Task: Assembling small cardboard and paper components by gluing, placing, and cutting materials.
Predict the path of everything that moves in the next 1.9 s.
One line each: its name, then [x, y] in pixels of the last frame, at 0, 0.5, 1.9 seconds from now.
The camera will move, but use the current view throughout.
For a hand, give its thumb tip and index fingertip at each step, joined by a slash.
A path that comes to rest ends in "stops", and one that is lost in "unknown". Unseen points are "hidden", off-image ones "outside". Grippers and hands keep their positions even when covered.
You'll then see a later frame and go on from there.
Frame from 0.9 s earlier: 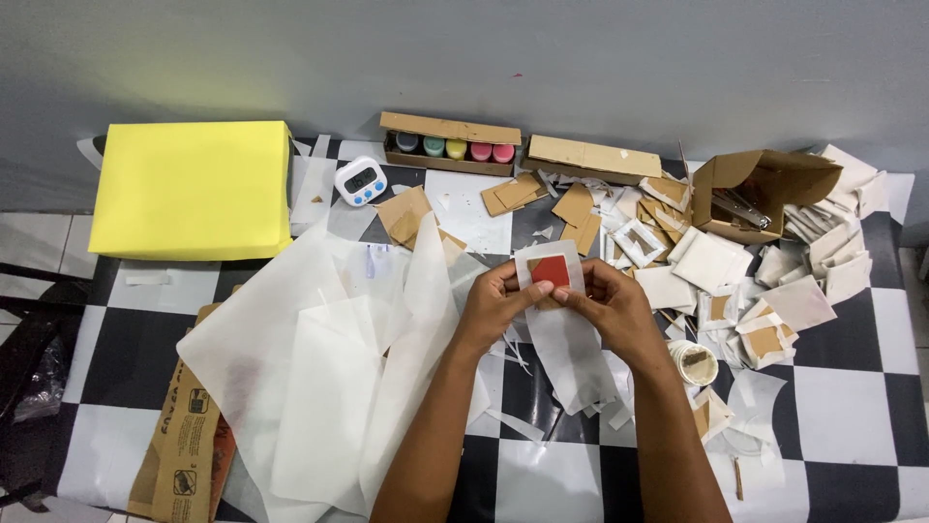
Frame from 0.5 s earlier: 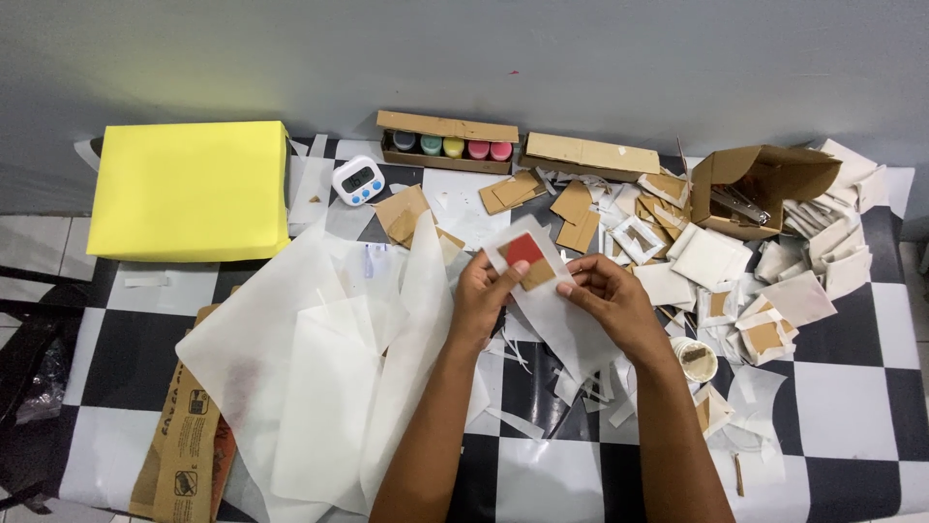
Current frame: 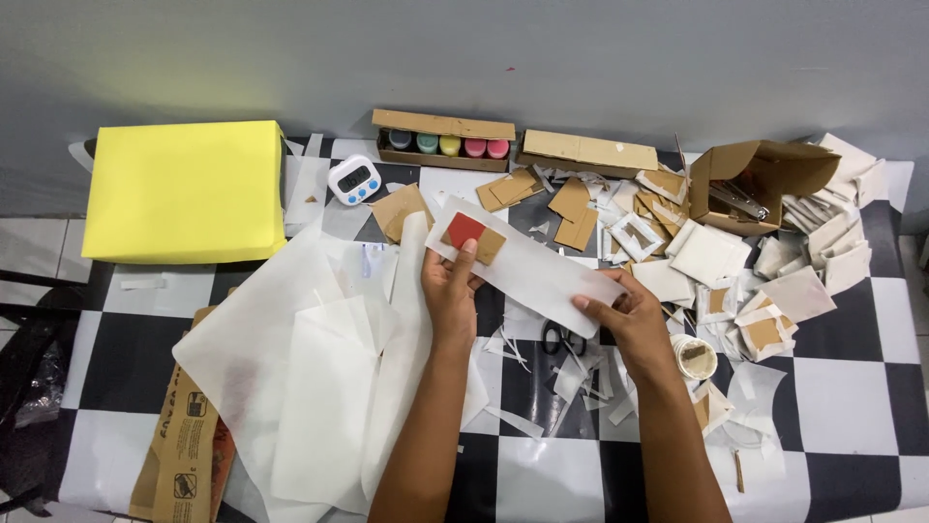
left hand: [472, 239]/[456, 223] [464, 239]/[444, 225] [491, 250]/[468, 230]
right hand: [573, 306]/[581, 278] [596, 287]/[597, 281] [593, 276]/[626, 251]

